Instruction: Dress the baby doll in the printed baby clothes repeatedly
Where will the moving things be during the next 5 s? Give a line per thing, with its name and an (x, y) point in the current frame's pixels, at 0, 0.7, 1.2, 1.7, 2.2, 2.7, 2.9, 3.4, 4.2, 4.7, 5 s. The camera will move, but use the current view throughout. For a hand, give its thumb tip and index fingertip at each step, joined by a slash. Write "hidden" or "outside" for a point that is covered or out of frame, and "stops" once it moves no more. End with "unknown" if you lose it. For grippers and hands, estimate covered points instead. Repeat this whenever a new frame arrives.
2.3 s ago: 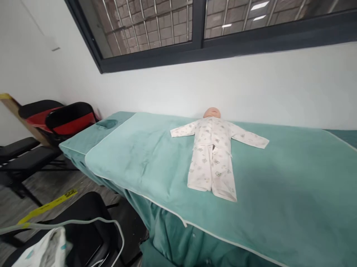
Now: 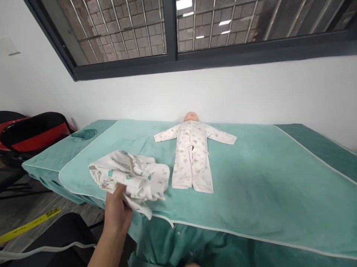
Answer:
white baby garment with teal print: (132, 178) (149, 174) (182, 151) (249, 160) (251, 155) stops
white printed baby top: (192, 135) (192, 135) (192, 135) (192, 135) (193, 132) (191, 132) (192, 132) (191, 130) stops
left hand: (127, 181)/(122, 171) (136, 162)/(147, 156) (171, 194)/(170, 176) (168, 169)/(170, 164) (190, 123)/(195, 120) (188, 124)/(192, 121) (188, 124)/(193, 120) (189, 130)/(192, 127) (189, 127)/(194, 124) (192, 133)/(193, 133) (192, 132)/(192, 132)

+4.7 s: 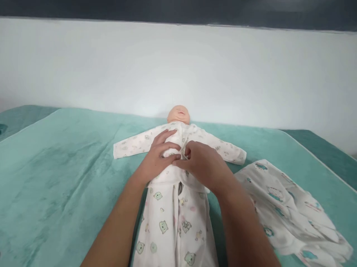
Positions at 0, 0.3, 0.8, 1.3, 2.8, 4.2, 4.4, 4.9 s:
baby doll: (178, 148) (178, 148) (178, 148) (178, 148) (178, 148) (175, 148) (183, 149) (187, 150)
white printed baby top: (180, 154) (182, 155) (181, 155) (180, 155) (203, 156) (149, 160) (150, 160) (154, 162)
left hand: (179, 156)/(182, 155) (180, 153)/(180, 152) (180, 152)/(182, 151) (179, 152)/(181, 153) (121, 141)/(119, 142) (144, 140)/(146, 134) (140, 140)/(143, 133) (144, 143)/(147, 130)
right hand: (181, 161)/(191, 162) (184, 158)/(190, 160) (184, 155)/(186, 156) (186, 155)/(190, 157) (250, 165)/(251, 169) (150, 143)/(150, 139) (157, 137)/(155, 134) (159, 136)/(156, 131)

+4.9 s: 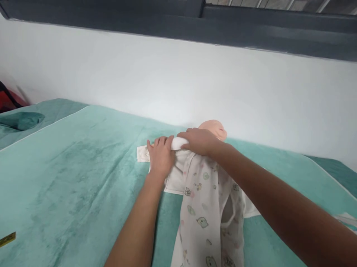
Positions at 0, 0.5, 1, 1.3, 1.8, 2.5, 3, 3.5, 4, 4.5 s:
baby doll: (209, 163) (204, 161) (204, 161) (202, 160) (189, 152) (196, 158) stops
white printed baby top: (177, 171) (235, 181) (237, 186) (240, 188) (232, 182) (242, 193) stops
white printed baby pants: (209, 215) (209, 215) (209, 215) (209, 215) (209, 215) (204, 210) (205, 217) (204, 246) (203, 260) outside
left hand: (167, 149)/(171, 138) (161, 152)/(163, 140) (231, 160)/(228, 158) (230, 159)/(229, 158) (217, 143)/(221, 139) (192, 154)/(188, 144) (194, 155)/(186, 161) (191, 181)/(182, 170) (178, 195)/(175, 198) (179, 219)/(169, 224)
right hand: (184, 145)/(180, 140) (237, 161)/(231, 151) (238, 157)/(236, 148) (239, 156)/(236, 149) (253, 160)/(251, 153) (214, 157)/(215, 151) (214, 159)/(225, 164) (220, 179)/(225, 177) (224, 199)/(232, 206) (228, 220)/(242, 234)

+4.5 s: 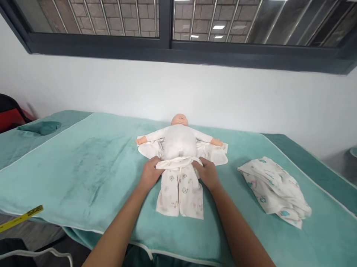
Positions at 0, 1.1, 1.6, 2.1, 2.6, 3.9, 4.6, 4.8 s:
white printed baby pants: (180, 187) (181, 181) (180, 202) (176, 197) (187, 164) (182, 143) (178, 128) (168, 125)
left hand: (166, 166)/(160, 170) (175, 205)/(176, 176) (171, 207)/(175, 189) (144, 228)/(174, 190) (200, 181)/(185, 168) (148, 97)/(130, 110) (173, 31)/(155, 25) unknown
right hand: (193, 163)/(202, 170) (184, 204)/(192, 177) (200, 215)/(190, 204) (208, 222)/(203, 211) (210, 184)/(211, 163) (220, 105)/(246, 114) (189, 23)/(213, 53) unknown

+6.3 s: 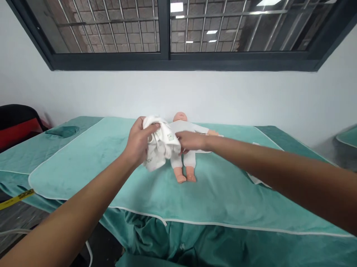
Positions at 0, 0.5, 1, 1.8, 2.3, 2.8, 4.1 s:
baby doll: (182, 134) (182, 134) (181, 130) (133, 127) stops
white printed baby top: (202, 151) (202, 151) (202, 151) (202, 151) (202, 151) (190, 144) (193, 131)
white printed baby pants: (160, 142) (154, 189) (157, 199) (157, 199) (151, 194) (179, 162) (182, 151)
left hand: (159, 124)/(152, 123) (174, 146)/(170, 141) (177, 130)/(180, 132) (125, 128)/(128, 133) (130, 161)/(144, 153) (174, 148)/(179, 147) (191, 130)/(186, 121)
right hand: (174, 150)/(173, 147) (184, 131)/(188, 126) (178, 117)/(180, 119) (135, 118)/(139, 113) (180, 133)/(184, 135) (194, 140)/(190, 141) (186, 140)/(180, 132)

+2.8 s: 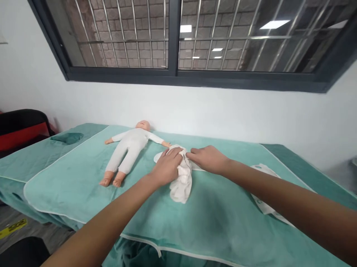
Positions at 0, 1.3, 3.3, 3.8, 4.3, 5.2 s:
white baby garment with teal print: (268, 185) (268, 185) (268, 185) (268, 189) (252, 190) (217, 190)
white printed baby top: (192, 162) (197, 153) hidden hidden hidden hidden
white printed baby pants: (180, 177) (184, 165) hidden hidden hidden hidden
left hand: (176, 167)/(181, 166) (195, 156)/(190, 142) unknown
right hand: (197, 159)/(192, 160) (189, 164)/(182, 153) (237, 204)/(233, 192) (282, 184)/(280, 183) unknown

